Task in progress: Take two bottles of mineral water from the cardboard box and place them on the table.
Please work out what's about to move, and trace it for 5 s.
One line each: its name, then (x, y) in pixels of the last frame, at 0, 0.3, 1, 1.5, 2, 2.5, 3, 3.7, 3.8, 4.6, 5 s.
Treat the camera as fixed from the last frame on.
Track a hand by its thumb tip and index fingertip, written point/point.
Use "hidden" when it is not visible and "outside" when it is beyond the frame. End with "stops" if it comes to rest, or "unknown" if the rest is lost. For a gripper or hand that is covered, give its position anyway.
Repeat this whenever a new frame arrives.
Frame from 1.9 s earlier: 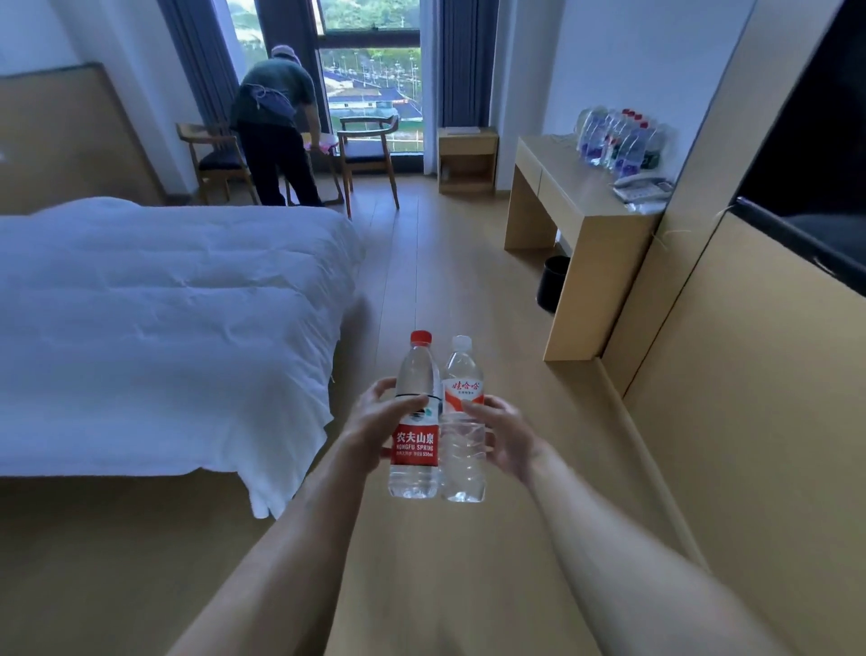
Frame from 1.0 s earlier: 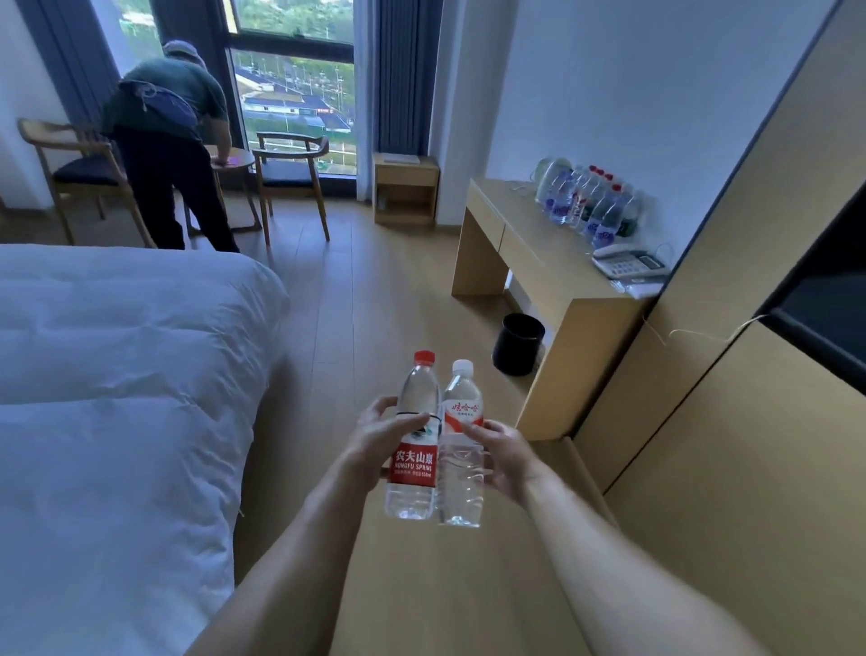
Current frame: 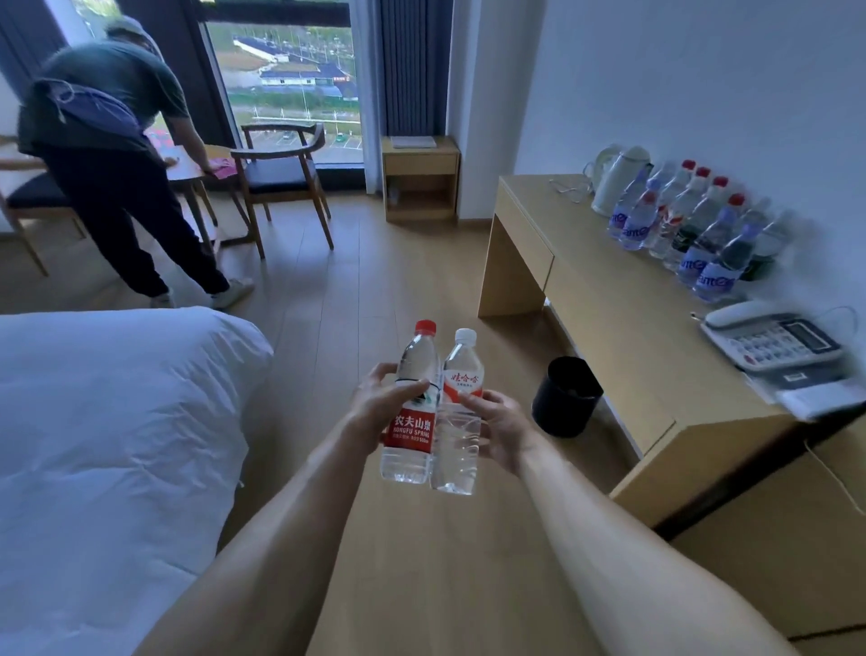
red-capped Nongfu Spring water bottle: (413, 408) (430, 342) (495, 240) (558, 208) (617, 203) (633, 206) (632, 193) (645, 186) stops
white-capped Wahaha water bottle: (459, 417) (470, 347) (522, 262) (578, 235) (638, 231) (653, 244) (652, 235) (654, 233) (659, 233) (673, 231) (671, 231)
left hand: (429, 387)/(407, 371) (443, 314)/(427, 306) (507, 224)/(504, 223) (567, 202)/(570, 195) (608, 217)/(626, 202) (626, 222)/(654, 209) (642, 201)/(660, 190) (672, 189)/(681, 185) stops
right hand: (453, 396)/(457, 397) (465, 322)/(468, 330) (521, 237)/(526, 248) (578, 216)/(589, 219) (624, 222)/(647, 214) (637, 235)/(667, 231) (647, 223)/(678, 215) (652, 221)/(677, 211) (657, 220)/(682, 211) (671, 219)/(694, 212) (669, 218)/(694, 211)

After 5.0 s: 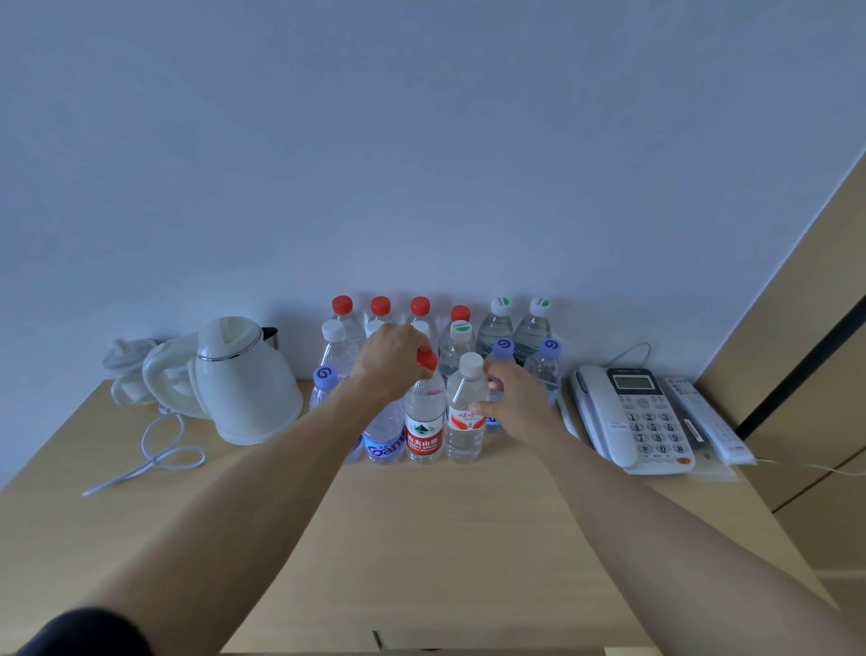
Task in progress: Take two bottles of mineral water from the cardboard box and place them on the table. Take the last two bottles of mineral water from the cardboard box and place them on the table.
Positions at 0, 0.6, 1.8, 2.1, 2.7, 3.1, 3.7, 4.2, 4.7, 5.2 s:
red-capped Nongfu Spring water bottle: (425, 410) (422, 411) (484, 475) (484, 475) hidden hidden hidden hidden hidden hidden
left hand: (427, 367)/(427, 349) (428, 370)/(423, 344) (705, 407)/(693, 378) outside outside outside outside unknown
right hand: (470, 409)/(474, 372) (474, 407)/(479, 375) (771, 507)/(779, 473) outside unknown

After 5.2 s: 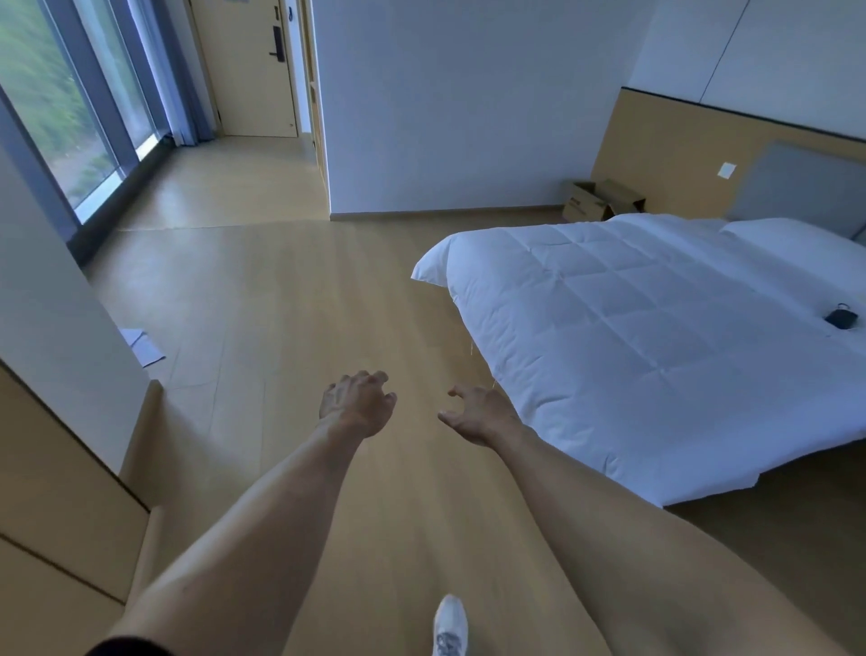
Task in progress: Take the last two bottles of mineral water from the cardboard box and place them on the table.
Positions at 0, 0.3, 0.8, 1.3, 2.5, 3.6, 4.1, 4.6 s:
left hand: (393, 391)/(385, 378) (383, 324)/(375, 316) (376, 247)/(369, 243) (354, 197)/(350, 194) (383, 148)/(380, 146) (452, 131)/(454, 130) (493, 129)/(495, 129) (529, 129)/(532, 129)
right hand: (438, 410)/(450, 392) (421, 337)/(430, 327) (407, 255)/(414, 252) (391, 206)/(398, 201) (399, 154)/(405, 155) (460, 140)/(468, 143) (501, 137)/(509, 140) (537, 134)/(544, 137)

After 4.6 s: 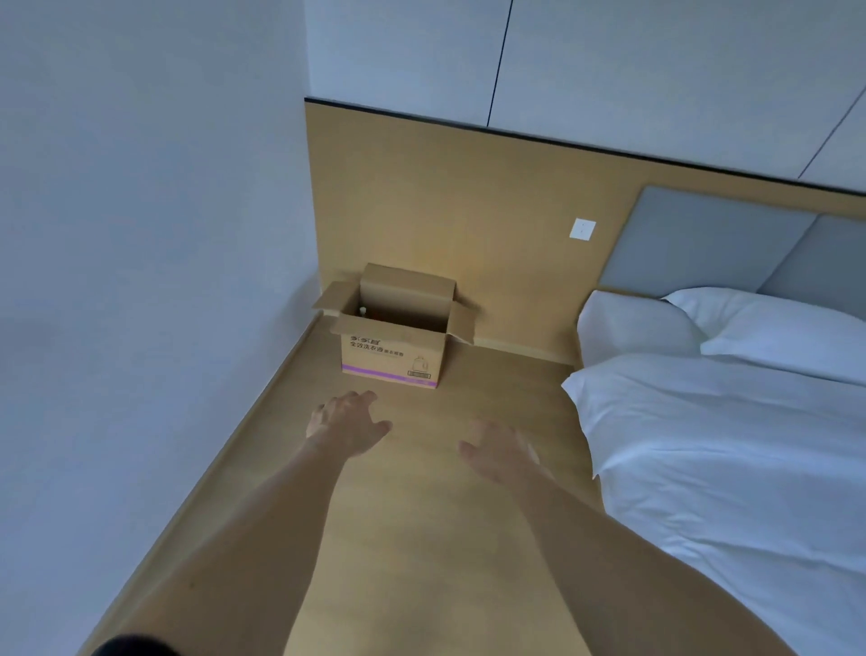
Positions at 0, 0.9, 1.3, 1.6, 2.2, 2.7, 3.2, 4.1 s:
white-capped Wahaha water bottle: (363, 314) (363, 314) (363, 314) (363, 314) (363, 314) (363, 314) (365, 315) (379, 325)
small red-capped water bottle with red label: hidden (376, 328) (376, 328) (376, 328) (376, 328) (376, 328) (376, 329) (398, 336)
left hand: (389, 420)/(374, 395) (372, 264)/(366, 256) (376, 250)/(371, 242) (378, 245)/(374, 241) (375, 275)/(368, 269) (371, 317)/(362, 304) (370, 319)/(361, 310) (379, 328)/(377, 320)
right hand: (459, 441)/(470, 421) (416, 273)/(422, 274) (415, 256)/(422, 256) (407, 245)/(415, 247) (390, 273)/(396, 274) (379, 322)/(385, 318) (371, 326)/(379, 326) (395, 336)/(401, 333)

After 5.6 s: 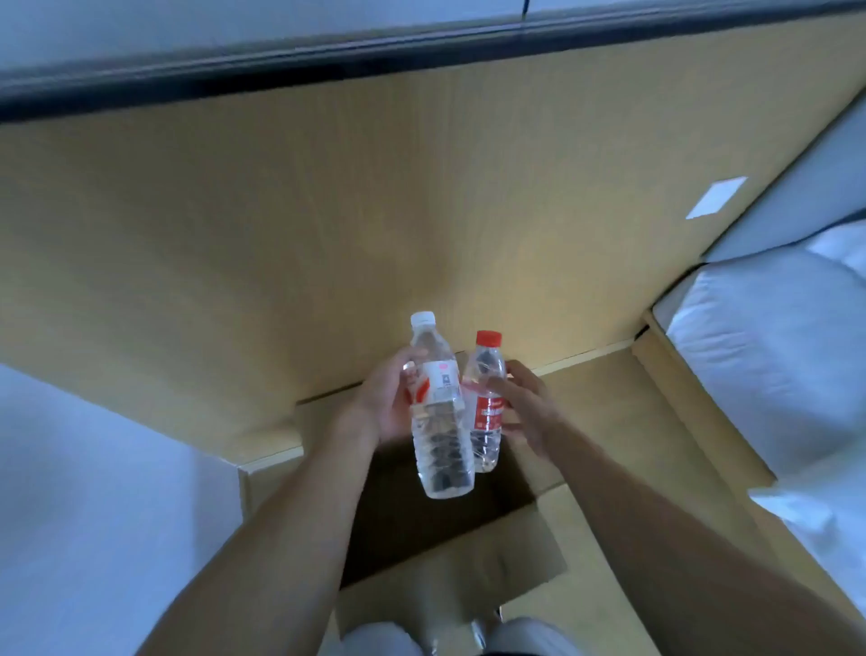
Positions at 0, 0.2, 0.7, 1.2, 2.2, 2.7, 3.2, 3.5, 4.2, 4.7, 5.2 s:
white-capped Wahaha water bottle: (437, 410) (495, 418) (810, 606) outside hidden hidden hidden hidden hidden hidden hidden
small red-capped water bottle with red label: (484, 404) (544, 420) (861, 647) outside hidden hidden hidden hidden hidden hidden hidden
left hand: (441, 361)/(449, 368) (497, 382)/(509, 368) (861, 570)/(804, 535) outside unknown
right hand: (475, 382)/(480, 375) (541, 390)/(542, 385) outside/(864, 592) outside unknown

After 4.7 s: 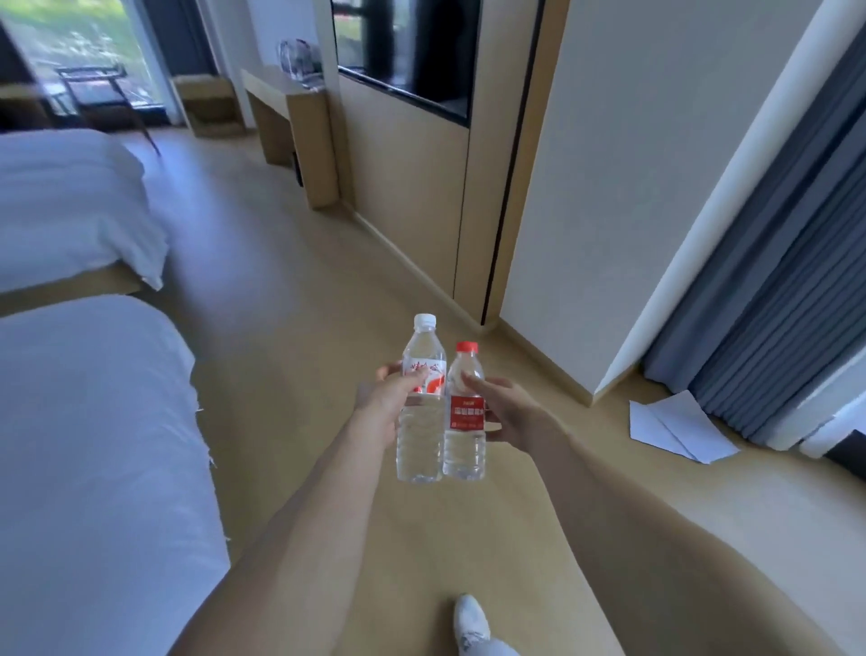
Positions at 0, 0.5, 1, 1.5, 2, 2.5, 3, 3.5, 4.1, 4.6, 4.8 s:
white-capped Wahaha water bottle: (422, 402) (371, 318) (306, 252) (293, 205) (290, 163) (269, 149) (240, 131) (220, 120) (217, 104) (208, 86) (208, 84)
small red-capped water bottle with red label: (465, 413) (406, 320) (336, 254) (317, 209) (311, 166) (288, 150) (258, 132) (237, 123) (233, 109) (224, 94) (222, 91)
left hand: (433, 371)/(416, 367) (371, 290)/(361, 298) (304, 229)/(298, 235) (291, 187)/(285, 191) (287, 146)/(281, 154) (267, 134)/(265, 141) (238, 115)/(235, 123) (219, 107)/(215, 114) (216, 92)/(213, 99) (209, 75)/(207, 81) (208, 73)/(207, 80)
right hand: (457, 375)/(460, 391) (392, 291)/(395, 307) (320, 231)/(329, 249) (306, 189)/(312, 206) (299, 148)/(304, 164) (277, 133)/(284, 149) (247, 117)/(255, 133) (228, 111)/(233, 123) (225, 96)/(230, 109) (217, 81)/(225, 94) (217, 78)/(224, 90)

